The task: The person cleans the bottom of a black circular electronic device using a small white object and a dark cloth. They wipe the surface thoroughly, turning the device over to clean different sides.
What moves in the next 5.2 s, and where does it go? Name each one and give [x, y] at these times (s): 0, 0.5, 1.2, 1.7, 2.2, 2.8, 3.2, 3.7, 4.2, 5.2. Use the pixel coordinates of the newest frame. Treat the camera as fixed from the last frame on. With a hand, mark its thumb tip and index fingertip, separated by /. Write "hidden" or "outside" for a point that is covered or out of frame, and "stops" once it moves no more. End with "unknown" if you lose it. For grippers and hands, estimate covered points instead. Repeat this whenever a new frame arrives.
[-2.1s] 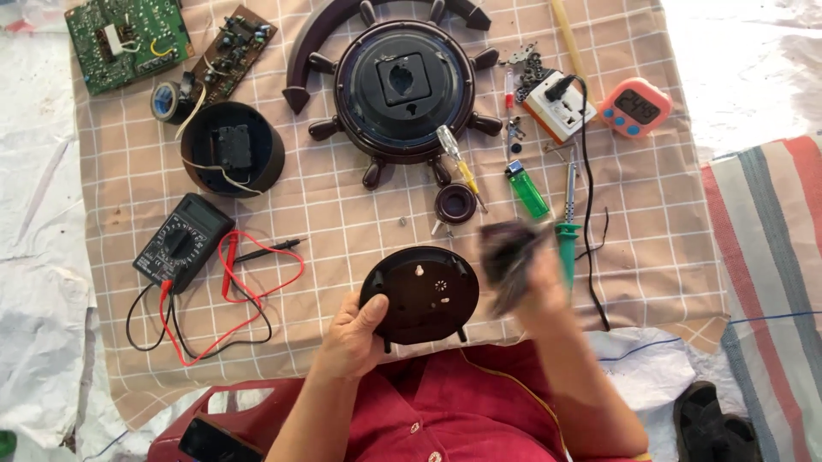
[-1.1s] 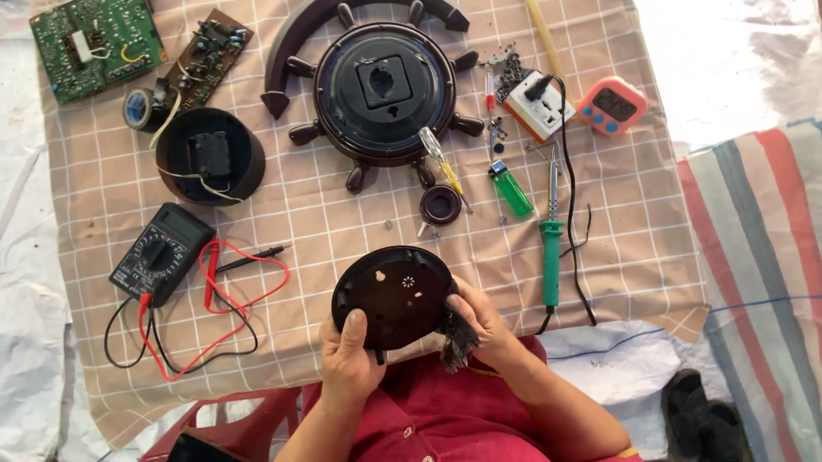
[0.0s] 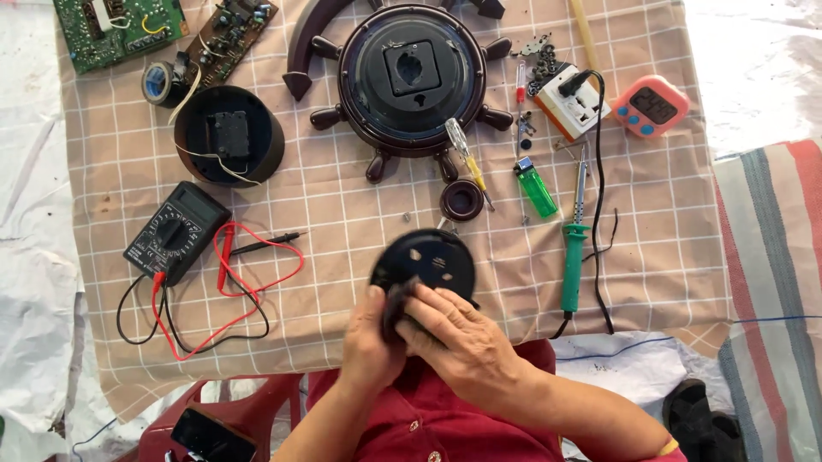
black round plastic cover: [423, 277] [419, 287] [437, 279] [406, 263] [397, 264] [387, 262] [384, 259] [413, 272] [414, 286] [419, 176]
dark cloth: [398, 312] [435, 305] [540, 248] [425, 290] [419, 291] [431, 280] [428, 271] [455, 235] [404, 264] [470, 150]
left hand: [376, 293]/[406, 277] [363, 280]/[390, 245] [407, 300]/[412, 275] [373, 291]/[388, 266] [360, 291]/[375, 266] [351, 288]/[363, 263] [349, 286]/[361, 259] [383, 293]/[390, 264] [407, 307]/[419, 287] [400, 198]/[423, 165]
right hand: [418, 338]/[401, 317] [440, 330]/[422, 325] [558, 251]/[549, 235] [434, 317]/[413, 296] [437, 313]/[400, 299] [450, 297]/[410, 280] [449, 288]/[411, 274] [464, 257]/[429, 238] [413, 287]/[401, 273] [466, 146]/[458, 136]

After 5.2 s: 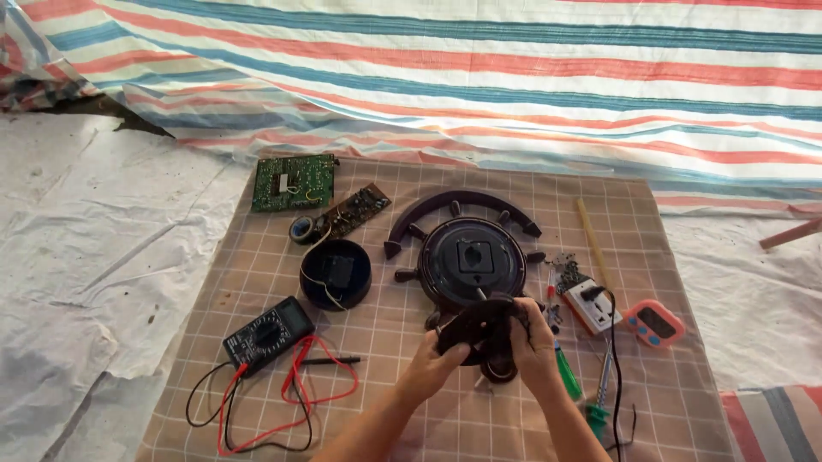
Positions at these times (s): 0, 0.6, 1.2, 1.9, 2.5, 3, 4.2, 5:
black round plastic cover: [477, 331] [460, 333] [470, 348] [462, 323] [452, 320] [485, 345] [457, 348] [450, 340]
dark cloth: [516, 321] [490, 326] [490, 327] [452, 340] [453, 347] [525, 367] [488, 376] [541, 373]
left hand: [463, 344]/[480, 324] [452, 331]/[451, 303] [463, 355]/[470, 307] [428, 315]/[456, 325] [420, 306]/[451, 308] [433, 328]/[454, 346] [465, 358]/[461, 351] [445, 330]/[449, 331]
right hand: [513, 317]/[508, 309] [492, 314]/[490, 300] [489, 321]/[484, 313] [445, 362]/[439, 343] [453, 371]/[441, 357] [534, 357]/[518, 350] [500, 353]/[486, 359] [550, 373]/[537, 366]

